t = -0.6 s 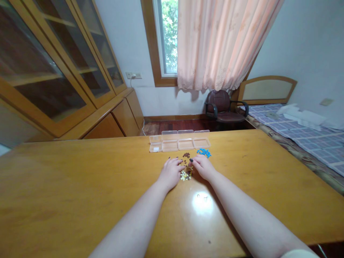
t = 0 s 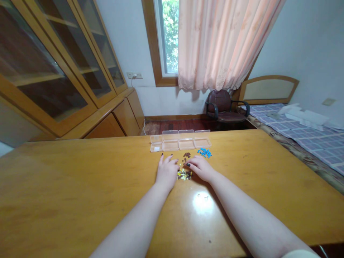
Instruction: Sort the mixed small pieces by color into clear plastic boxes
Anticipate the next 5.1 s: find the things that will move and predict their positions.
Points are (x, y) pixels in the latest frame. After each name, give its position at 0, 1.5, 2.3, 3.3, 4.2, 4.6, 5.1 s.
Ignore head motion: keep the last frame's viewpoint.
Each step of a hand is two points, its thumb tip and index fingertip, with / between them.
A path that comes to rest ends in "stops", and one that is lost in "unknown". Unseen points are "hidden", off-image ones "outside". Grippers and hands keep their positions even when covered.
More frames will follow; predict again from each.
left hand: (178, 168)/(180, 170) (179, 171)/(185, 167) (182, 175)/(190, 173) (185, 175)/(190, 169) (179, 171)/(184, 167) (182, 169)/(185, 162) (180, 170)/(187, 171)
right hand: (187, 165)/(185, 167) (191, 159)/(191, 167) (191, 160)/(191, 169) (192, 159)/(192, 167) (190, 159)/(192, 167) (188, 163)/(186, 164) (190, 162)/(186, 161)

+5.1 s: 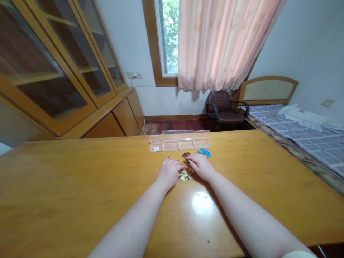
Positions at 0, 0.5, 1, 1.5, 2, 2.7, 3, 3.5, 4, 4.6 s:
left hand: (180, 170)/(186, 171) (181, 173)/(188, 172) (180, 172)/(186, 172) (185, 175)/(192, 177) (184, 175)/(192, 174) (182, 169)/(184, 161) (181, 167)/(183, 160) (178, 167)/(180, 159) (180, 169)/(183, 162) (176, 167)/(181, 165)
right hand: (189, 162)/(185, 161) (189, 161)/(191, 169) (189, 162)/(190, 169) (191, 158)/(187, 160) (191, 158)/(188, 161) (189, 161)/(188, 164) (188, 162)/(185, 163) (188, 164)/(185, 163) (188, 168)/(182, 163) (189, 163)/(185, 164)

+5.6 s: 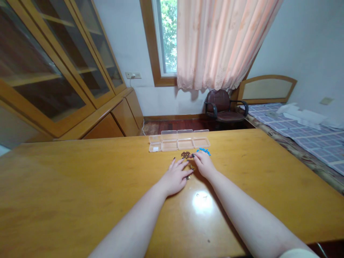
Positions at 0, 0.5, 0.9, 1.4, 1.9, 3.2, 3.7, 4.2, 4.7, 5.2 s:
left hand: (186, 179)/(194, 173) (181, 175)/(185, 173) (182, 179)/(189, 181) (179, 174)/(188, 170) (178, 172)/(185, 171) (180, 169)/(183, 163) (181, 172)/(188, 171) (184, 179)/(193, 180) (182, 178)/(188, 176) (179, 173)/(186, 173)
right hand: (193, 156)/(189, 158) (190, 162)/(193, 173) (190, 162)/(191, 171) (189, 163)/(189, 169) (189, 163)/(188, 169) (190, 160)/(187, 161) (190, 161)/(186, 158) (192, 159)/(194, 166) (189, 163)/(191, 171) (186, 179)/(187, 175)

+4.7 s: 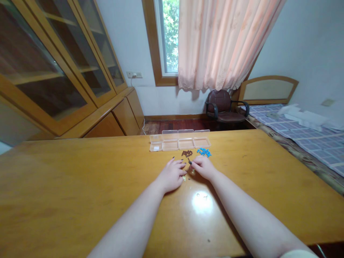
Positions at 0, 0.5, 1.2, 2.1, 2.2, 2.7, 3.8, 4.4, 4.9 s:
left hand: (182, 177)/(189, 176) (180, 172)/(186, 173) (178, 172)/(183, 173) (179, 171)/(184, 164) (178, 170)/(183, 164) (177, 168)/(181, 164) (174, 166)/(180, 165) (175, 169)/(183, 170) (174, 167)/(181, 170)
right hand: (190, 163)/(192, 171) (186, 178)/(188, 175) (189, 160)/(191, 164) (190, 163)/(191, 169) (190, 164)/(193, 171) (190, 161)/(187, 159) (188, 165)/(184, 164) (188, 165)/(184, 166) (186, 167)/(186, 171)

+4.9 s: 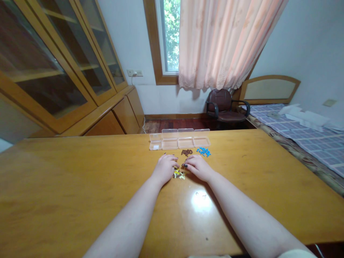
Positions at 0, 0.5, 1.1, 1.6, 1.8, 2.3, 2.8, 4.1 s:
left hand: (173, 166)/(180, 168) (175, 169)/(182, 172) (173, 166)/(180, 168) (175, 167)/(182, 169) (174, 167)/(181, 168) (176, 167)/(182, 168) (174, 166)/(180, 166) (171, 162)/(176, 160)
right hand: (185, 166)/(185, 170) (185, 166)/(189, 172) (184, 168)/(183, 171) (185, 166)/(188, 172) (184, 167)/(186, 172) (185, 167)/(186, 172) (184, 171)/(184, 170) (188, 164)/(186, 163)

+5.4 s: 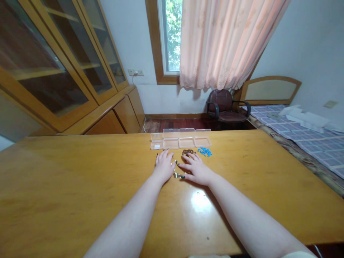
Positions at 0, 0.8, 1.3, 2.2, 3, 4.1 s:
left hand: (174, 162)/(174, 154) (171, 161)/(176, 159) (167, 161)/(173, 158) (173, 165)/(182, 160) (172, 162)/(177, 160) (169, 157)/(173, 154)
right hand: (183, 178)/(178, 166) (178, 184)/(175, 170) (178, 180)/(175, 166) (182, 170)/(181, 168) stops

